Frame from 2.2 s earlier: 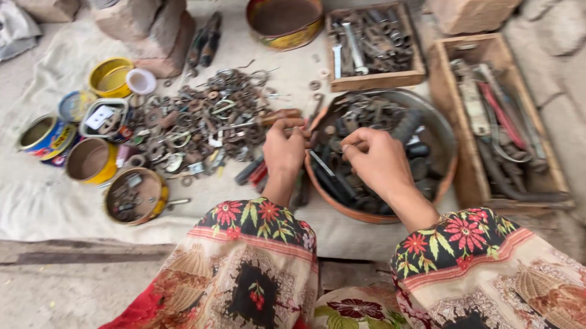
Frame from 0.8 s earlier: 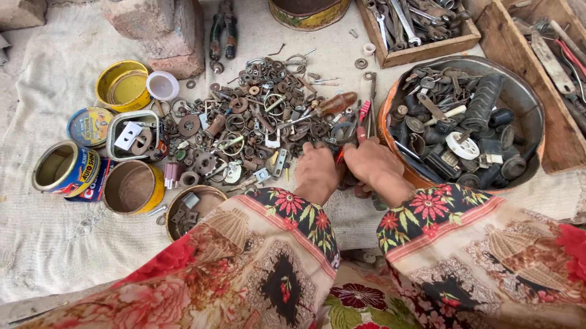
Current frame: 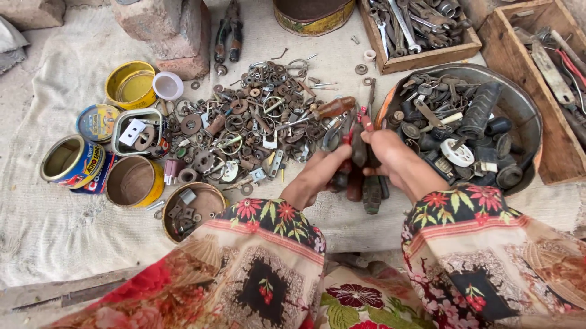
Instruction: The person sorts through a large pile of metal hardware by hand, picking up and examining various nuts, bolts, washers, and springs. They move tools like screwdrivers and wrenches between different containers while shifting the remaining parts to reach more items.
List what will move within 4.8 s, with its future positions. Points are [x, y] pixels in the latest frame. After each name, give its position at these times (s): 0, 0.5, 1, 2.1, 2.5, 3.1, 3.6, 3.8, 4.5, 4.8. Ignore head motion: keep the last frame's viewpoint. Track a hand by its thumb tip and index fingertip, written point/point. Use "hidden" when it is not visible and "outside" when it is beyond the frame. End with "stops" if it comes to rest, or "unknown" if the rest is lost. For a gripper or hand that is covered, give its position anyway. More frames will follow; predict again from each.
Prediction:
bunch of red and black screwdrivers: [353, 148] [384, 103] [401, 33] [422, 121] [403, 124] [408, 125] [416, 120] [415, 126] [408, 128] [408, 128]
small screwdriver with faded red handle: [366, 122] [400, 76] [424, 23] [445, 109] [431, 117] [431, 124] [454, 122] [460, 119] [449, 105] [451, 104]
left hand: [349, 147]/[349, 167] [373, 90]/[393, 103] [395, 25]/[392, 44] [422, 110]/[412, 112] [399, 119]/[393, 110] [401, 119]/[390, 115] [426, 122]/[410, 123] [430, 142]/[416, 128] [396, 103]/[388, 90] [390, 107]/[384, 97]
right hand: [366, 134]/[357, 143] [399, 89]/[387, 103] [422, 28]/[423, 42] [443, 121]/[440, 133] [421, 127]/[430, 127] [430, 128]/[443, 136] [448, 123]/[457, 137] [455, 119]/[455, 132] [457, 108]/[439, 125] [458, 103]/[437, 120]

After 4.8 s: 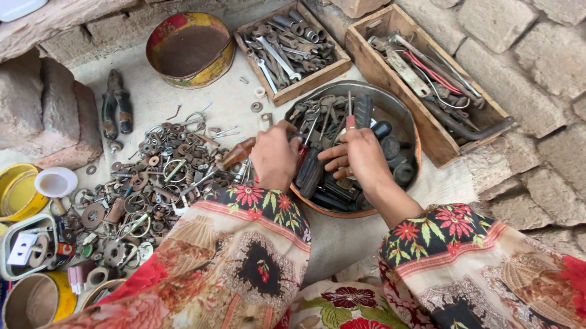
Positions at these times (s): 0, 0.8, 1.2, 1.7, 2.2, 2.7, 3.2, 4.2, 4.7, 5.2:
small screwdriver with faded red handle: [350, 122] [340, 137] [354, 144] stops
long green-handled screwdriver: hidden [286, 207] [286, 207] [298, 208] [364, 131] [465, 80] [375, 87] [377, 117] [371, 122] [373, 117]
long screwdriver with dark brown handle: hidden hidden [286, 192] [280, 196] [252, 140] [241, 151] [224, 135] [248, 118] [269, 122] [274, 88]
left hand: [299, 138]/[291, 131] [267, 158]/[259, 153] [289, 203]/[271, 200] [289, 206]/[276, 210] [247, 154]/[245, 160] [204, 148]/[227, 148] [191, 127]/[223, 137] [221, 109]/[248, 115] [247, 110]/[270, 120] [307, 97]/[275, 86]
right hand: [352, 122]/[343, 140] [333, 136]/[361, 135] [300, 186]/[312, 182] [296, 218]/[317, 194] [350, 114]/[352, 111] [464, 32]/[434, 67] [366, 55]/[370, 82] [360, 102]/[380, 69] [357, 109]/[378, 83] [364, 105]/[384, 77]

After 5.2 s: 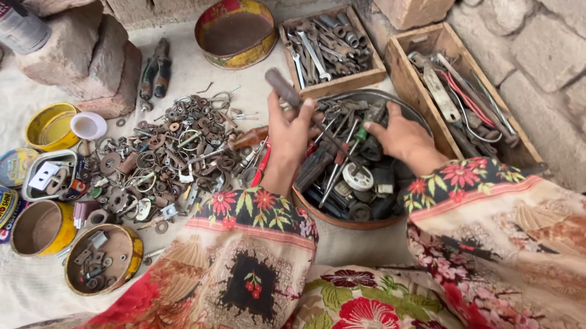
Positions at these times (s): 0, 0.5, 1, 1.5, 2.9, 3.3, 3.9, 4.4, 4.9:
long green-handled screwdriver: [362, 133] [390, 138] stops
long screwdriver with dark brown handle: [286, 90] [341, 39] [351, 108] [363, 117] [405, 117] stops
long socket driver with wooden handle: [275, 200] [275, 200] [275, 200] [275, 200] hidden [280, 185] [358, 129] [496, 61] [427, 100]
left hand: [310, 103]/[285, 87] [356, 70]/[336, 38] [347, 148]/[337, 115] [347, 154]/[345, 125] [287, 163]/[276, 155] [291, 193]/[264, 181] [311, 143]/[317, 132] [342, 186]/[340, 180] [349, 192]/[337, 163]
right hand: [368, 124]/[395, 102] [351, 173]/[353, 173] [352, 169]/[356, 173] [363, 140]/[384, 107] [316, 149]/[316, 147] [291, 168]/[289, 167] [337, 133]/[336, 122] [462, 81]/[439, 112] [392, 135]/[396, 146]

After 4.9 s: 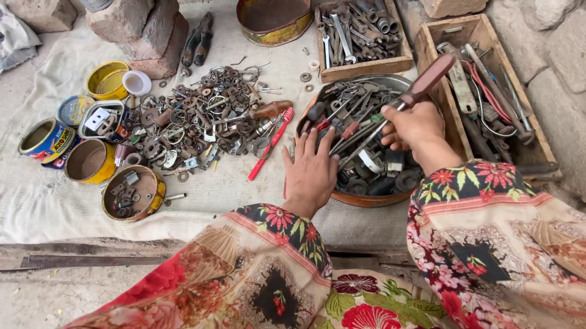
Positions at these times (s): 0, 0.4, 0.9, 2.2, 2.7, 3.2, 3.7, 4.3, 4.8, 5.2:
long socket driver with wooden handle: [430, 78] [404, 77] [394, 76] [388, 79] stops
black-handled screwdriver: [295, 171] [295, 171] [295, 171] [298, 157] [287, 160] [407, 117] [413, 151] [405, 147] stops
thin red screwdriver: [287, 177] [287, 177] [287, 177] [297, 165] [289, 155] [317, 122] [401, 146] [414, 167] [404, 172] [395, 176]
red toothbrush: [270, 144] [270, 144] [270, 144] [270, 144] [270, 144] [270, 144] [270, 144] [270, 144] [270, 144] [284, 143]
left hand: [335, 158]/[328, 130] [343, 148]/[344, 118] [346, 140]/[343, 114] [302, 173]/[292, 167] [287, 154]/[299, 159] [318, 127]/[318, 134] [402, 157]/[392, 154] [413, 177]/[410, 167] [317, 155]/[312, 153] [267, 171]/[266, 156]
right hand: [386, 109]/[389, 121] [370, 108]/[373, 128] [361, 107]/[374, 120] [308, 185]/[311, 165] [283, 166]/[284, 152] [440, 81]/[427, 101] [423, 136]/[434, 143] [437, 133]/[441, 130] [342, 135]/[342, 137] [277, 161]/[283, 154]

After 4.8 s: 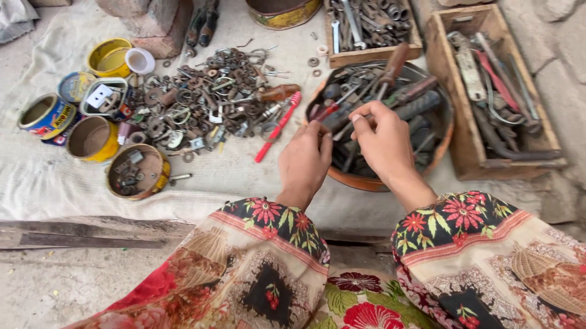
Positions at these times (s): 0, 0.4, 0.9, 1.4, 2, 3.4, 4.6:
red toothbrush: [277, 127] [294, 125] [305, 134] [313, 102] [393, 113] [393, 104] [393, 104]
screwdriver with amber-brown handle: [279, 93] [279, 93] [279, 93] [279, 93] [279, 93] [279, 93] [304, 85]
metal hose clamp ring: hidden hidden [263, 134] [258, 139] [250, 146] stops
spark plug: hidden hidden [290, 104] [290, 104] [290, 104] [293, 117] [280, 131]
left hand: [329, 136]/[323, 134] [273, 152]/[273, 137] [267, 151]/[269, 143] [292, 129]/[286, 126] [352, 129]/[352, 130] [256, 133]/[258, 132] [275, 104]/[280, 103]
right hand: [356, 116]/[355, 118] [285, 142]/[290, 135] [289, 148]/[300, 141] [305, 119]/[316, 111] [383, 122]/[390, 119] [309, 130]/[314, 113] [305, 89]/[315, 90]

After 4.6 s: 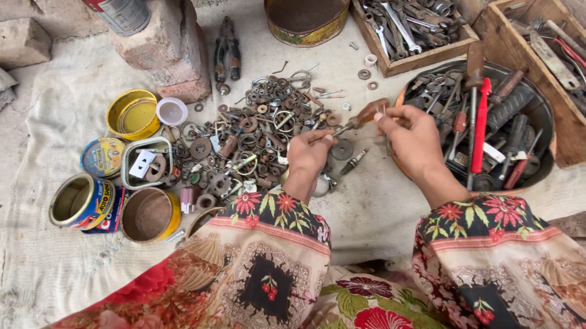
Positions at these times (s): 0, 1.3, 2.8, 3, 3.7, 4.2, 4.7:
screwdriver with amber-brown handle: [370, 112] [571, 110] [556, 108] [557, 110] [532, 101] [533, 103] [519, 84]
left hand: [330, 137]/[332, 133] [507, 141]/[497, 140] [492, 144]/[484, 136] [493, 146]/[482, 139] [486, 137]/[477, 133] [479, 140]/[472, 136] [479, 133]/[467, 127]
right hand: [376, 118]/[380, 115] outside outside outside outside/[581, 114] [584, 130]/[579, 118] [585, 126]/[581, 113]

